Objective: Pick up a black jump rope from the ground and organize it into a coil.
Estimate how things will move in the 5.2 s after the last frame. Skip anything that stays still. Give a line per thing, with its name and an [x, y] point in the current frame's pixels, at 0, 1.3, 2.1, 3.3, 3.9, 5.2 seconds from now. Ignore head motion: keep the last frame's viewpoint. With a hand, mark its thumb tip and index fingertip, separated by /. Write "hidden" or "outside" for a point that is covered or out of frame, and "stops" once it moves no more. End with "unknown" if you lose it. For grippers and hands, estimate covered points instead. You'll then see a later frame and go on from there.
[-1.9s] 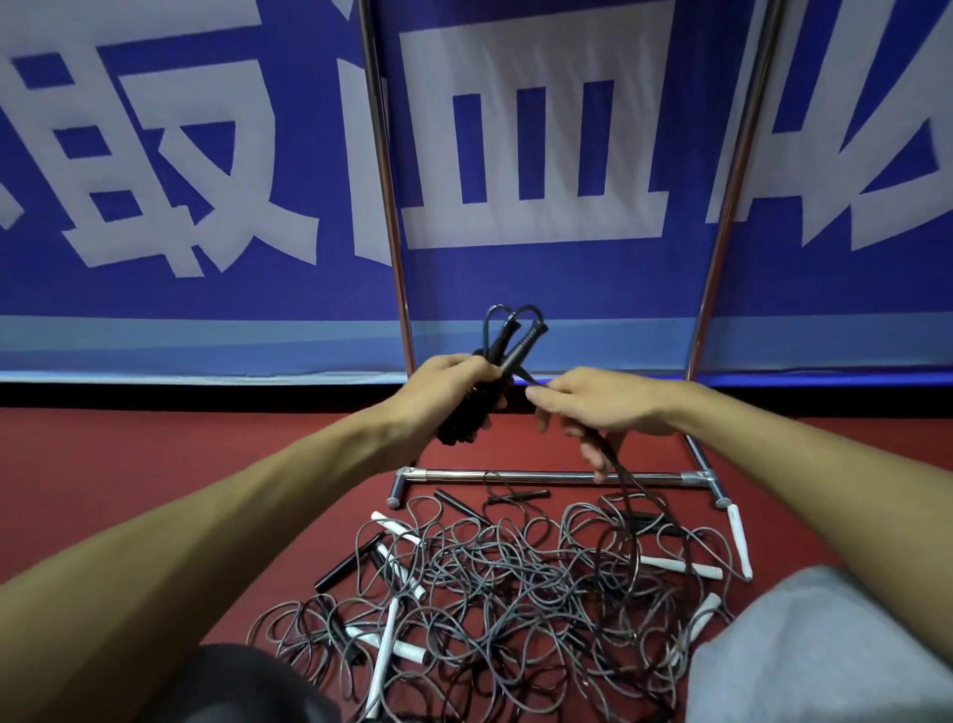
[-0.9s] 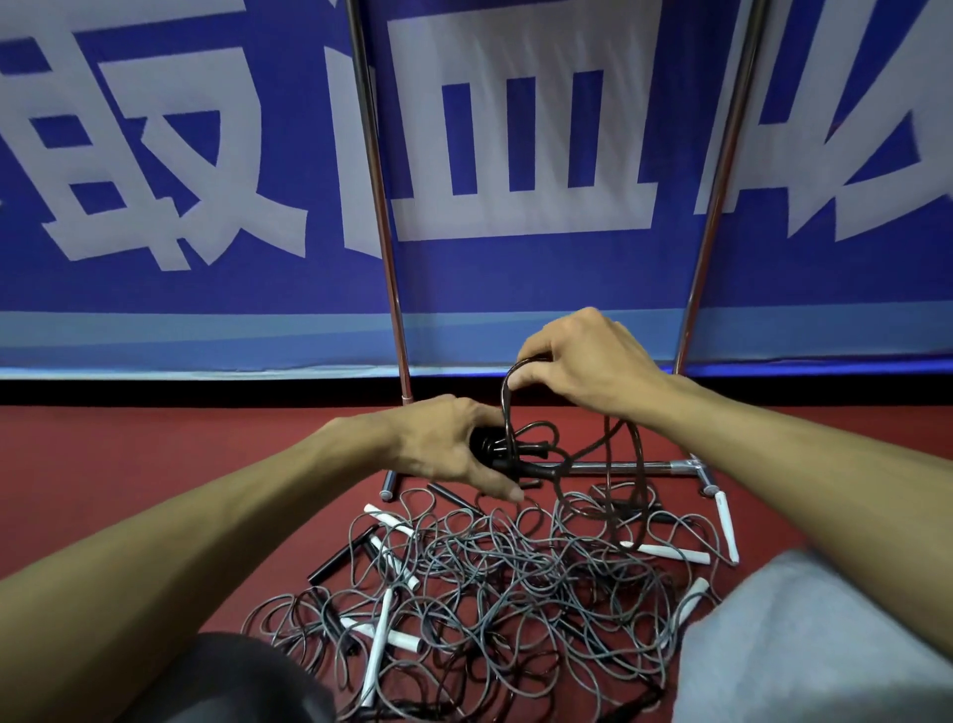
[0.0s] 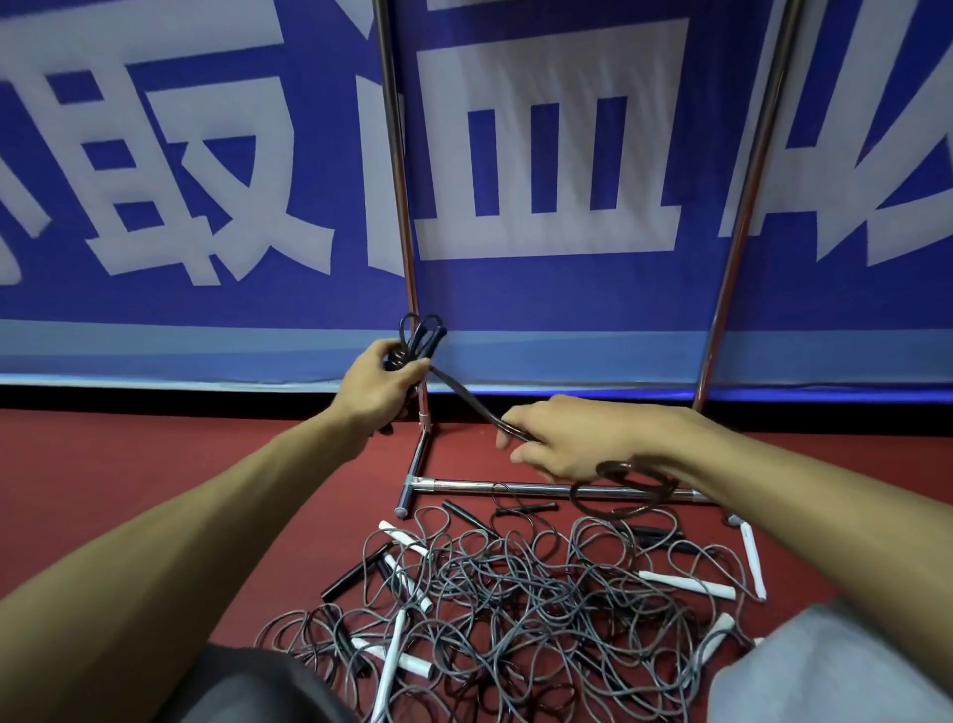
black jump rope: [408, 355] [436, 359] [527, 453] [445, 380] [527, 430] [471, 371]
left hand: [429, 359]/[420, 348] [457, 338]/[459, 319] [566, 495]/[564, 462] [460, 384]/[451, 359] [569, 449]/[548, 456] [495, 321]/[497, 330]
right hand: [505, 451]/[501, 447] [526, 450]/[548, 440] [526, 382]/[536, 383] [528, 442]/[535, 447] [520, 374]/[528, 400] [529, 324]/[513, 360]

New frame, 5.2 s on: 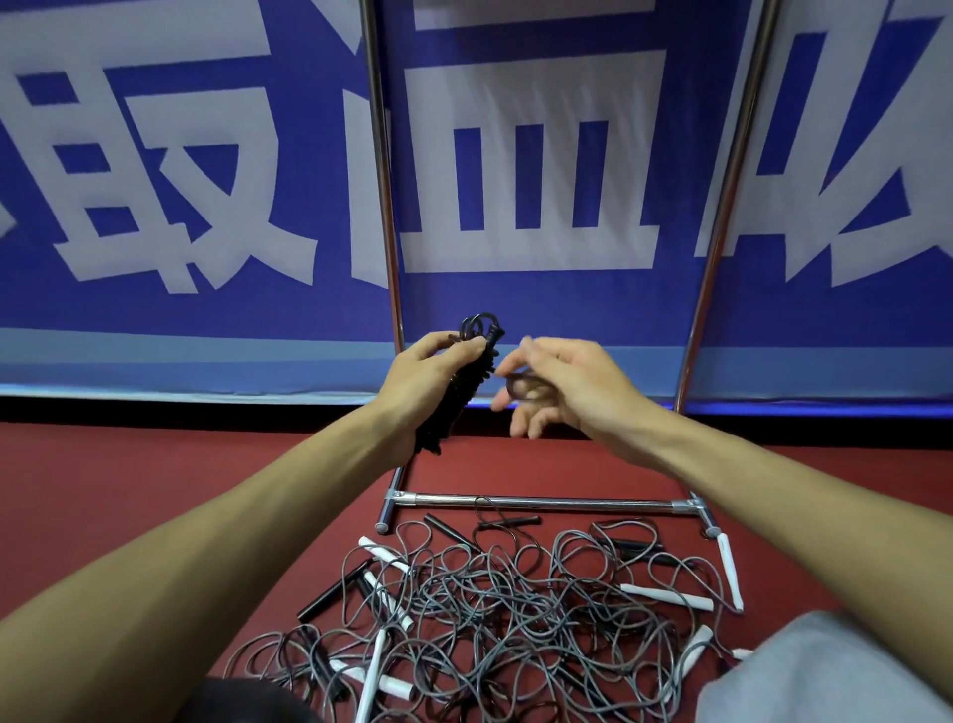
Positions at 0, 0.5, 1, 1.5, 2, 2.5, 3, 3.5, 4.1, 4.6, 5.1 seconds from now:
black jump rope: [459, 388] [465, 406] [470, 405] [481, 406] [495, 393] [505, 376] [496, 389] [501, 411] [527, 344] [635, 182] [678, 83]
left hand: [483, 338]/[484, 347] [493, 358]/[494, 374] [493, 352]/[494, 374] [504, 363]/[505, 362] [508, 360]/[519, 338] [509, 356]/[520, 323] [519, 381]/[512, 323] [520, 429]/[510, 378] [539, 311]/[536, 271] outside outside
right hand: [516, 342]/[501, 377] [520, 333]/[500, 322] [533, 308]/[534, 285] [524, 349]/[528, 328] [541, 346]/[533, 350] [529, 338]/[533, 323] [518, 357]/[531, 330] [511, 385]/[524, 395] [569, 206]/[568, 230] outside outside

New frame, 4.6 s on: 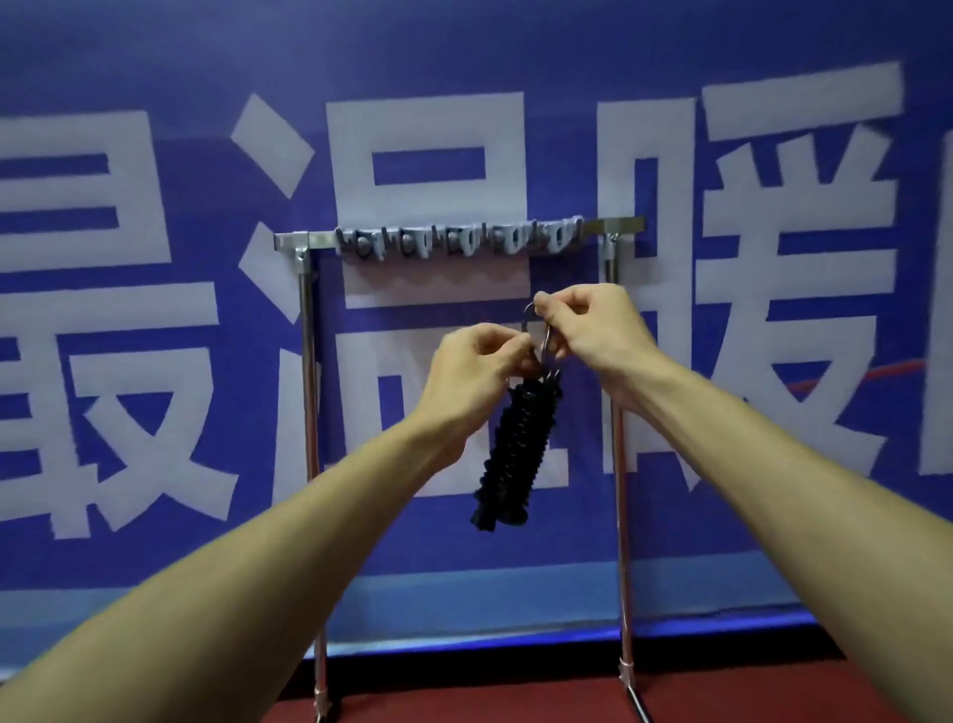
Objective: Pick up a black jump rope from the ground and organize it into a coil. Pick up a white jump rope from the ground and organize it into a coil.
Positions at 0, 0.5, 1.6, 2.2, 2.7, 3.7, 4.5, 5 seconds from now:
black jump rope: [518, 447] [551, 352] [577, 303] [577, 303] hidden hidden hidden hidden
white-handled jump rope with gray cord: outside outside outside outside outside outside [389, 652] outside
left hand: [528, 337]/[540, 351] [571, 261]/[577, 272] [557, 288]/[560, 275] [532, 622]/[543, 623] outside outside [387, 690]/[387, 695] outside
right hand: [532, 293]/[532, 318] [588, 259]/[585, 257] [605, 285]/[601, 276] [575, 609]/[564, 597] outside outside/[547, 711] outside [466, 684]/[469, 675]

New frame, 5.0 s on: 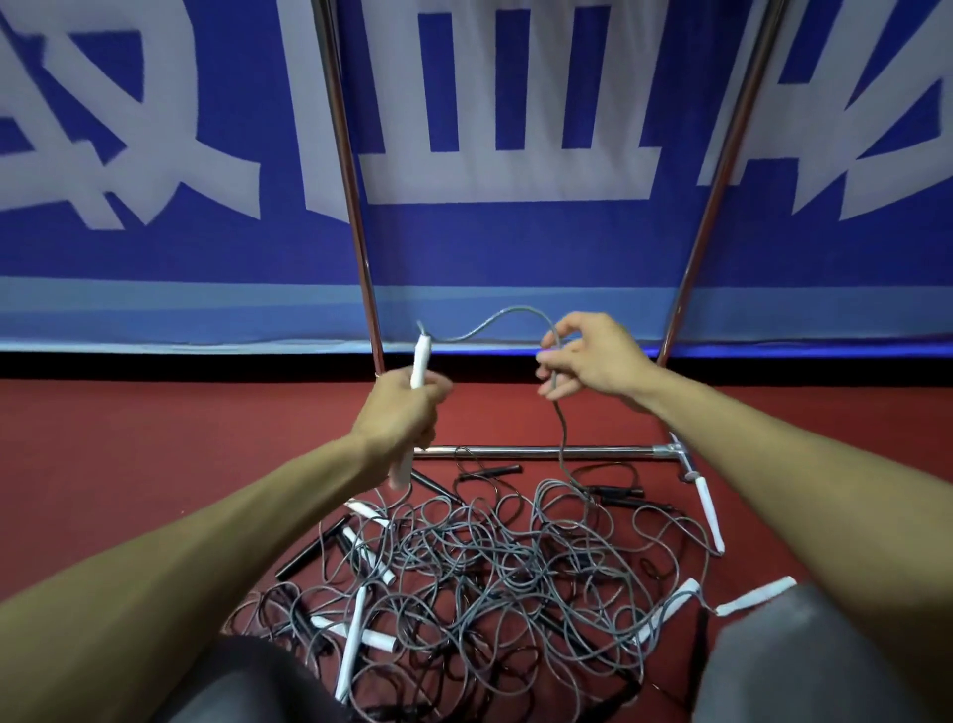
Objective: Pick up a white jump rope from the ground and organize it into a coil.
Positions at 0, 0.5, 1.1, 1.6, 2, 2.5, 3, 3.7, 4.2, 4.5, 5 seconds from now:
white-handled jump rope with gray cord: [417, 388] [522, 408] [415, 333] [506, 433] [493, 397] [406, 338] [470, 401] [470, 364] [393, 328] [398, 329] [499, 418]
left hand: [446, 390]/[450, 396] [563, 406]/[563, 419] [417, 283]/[429, 295] [545, 443]/[562, 406] [529, 371]/[537, 380] [424, 290]/[430, 295] [506, 392]/[523, 380] [509, 332]/[509, 339] [398, 274]/[402, 280] [406, 282]/[413, 271] [519, 438]/[529, 436]
right hand: [543, 358]/[548, 350] [574, 279]/[566, 281] [539, 435]/[536, 445] [557, 283]/[554, 274] [583, 303]/[583, 307] [506, 449]/[485, 435] [567, 283]/[558, 276] [564, 334]/[557, 341] [478, 449]/[482, 400] [497, 415]/[500, 428] [576, 294]/[573, 303]

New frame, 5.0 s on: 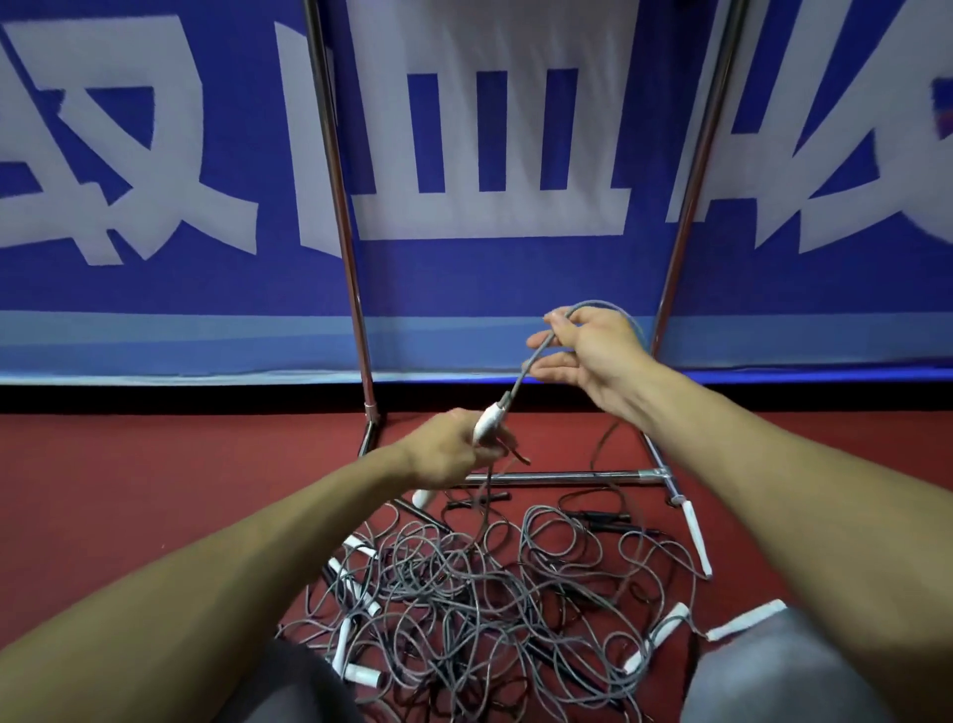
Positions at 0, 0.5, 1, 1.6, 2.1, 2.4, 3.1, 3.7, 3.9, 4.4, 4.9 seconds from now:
white-handled jump rope with gray cord: [479, 432] [424, 377] [395, 355] [464, 462] [445, 426] [429, 409] [409, 434] [456, 426] [437, 368] [392, 335] [418, 439]
left hand: [500, 453]/[510, 452] [457, 340]/[460, 347] [410, 318]/[434, 320] [475, 489]/[459, 498] [457, 445]/[447, 460] [466, 363]/[476, 381] [445, 410]/[445, 392] [493, 378]/[508, 386] [455, 307]/[465, 313] [394, 278]/[400, 269] [461, 419]/[468, 390]
right hand: [550, 315]/[547, 323] [512, 376]/[507, 384] [436, 461]/[422, 451] [517, 325]/[512, 328] [578, 320]/[568, 336] [520, 405]/[497, 393] [501, 365]/[495, 343] [589, 306]/[599, 290] [560, 354]/[541, 342] [434, 438]/[413, 397] [536, 323]/[523, 328]

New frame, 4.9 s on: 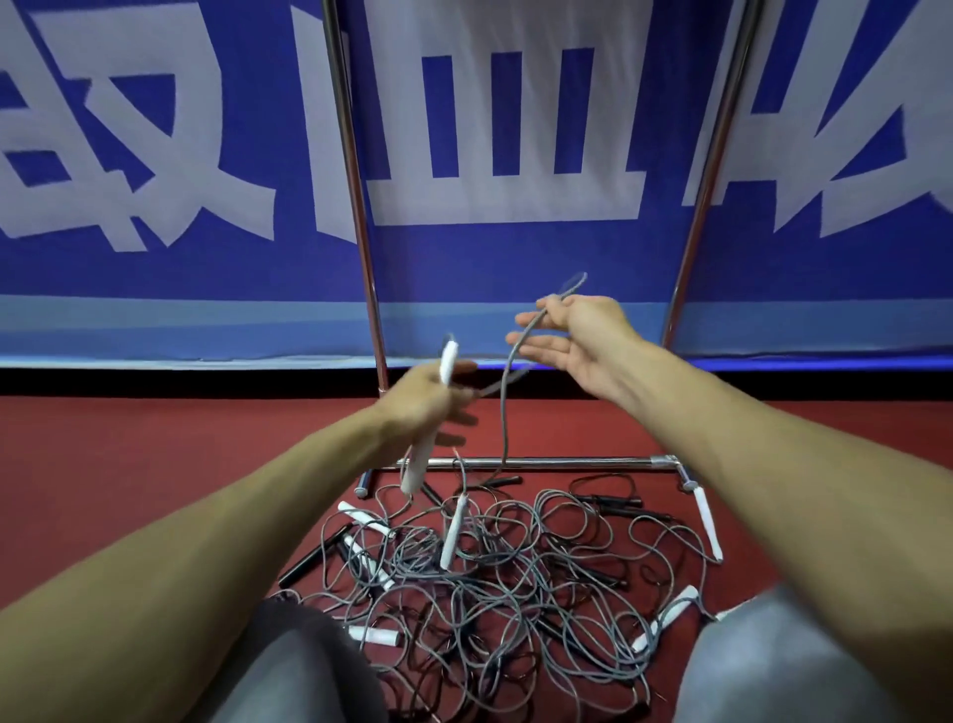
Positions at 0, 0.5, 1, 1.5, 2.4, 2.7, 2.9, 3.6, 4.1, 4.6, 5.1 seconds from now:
white-handled jump rope with gray cord: [432, 414] [504, 427] [434, 339] [462, 405] [460, 391] [455, 373] [458, 380] [495, 321] [539, 299] [440, 296] [419, 318]
left hand: [474, 396]/[481, 369] [559, 401]/[564, 419] [443, 276]/[451, 287] [498, 376]/[512, 387] [469, 400]/[437, 420] [451, 379]/[433, 375] [449, 385]/[425, 387] [499, 367]/[493, 350] [542, 315]/[506, 345] [458, 309]/[448, 329] [436, 324]/[441, 341]
right hand: [548, 302]/[536, 306] [609, 301]/[598, 298] [504, 398]/[474, 391] [543, 323]/[535, 337] [531, 331]/[543, 370] [483, 321]/[480, 392] [462, 334]/[480, 405] [542, 264]/[546, 288] [592, 247]/[593, 281] [487, 371]/[504, 388] [476, 435]/[492, 448]

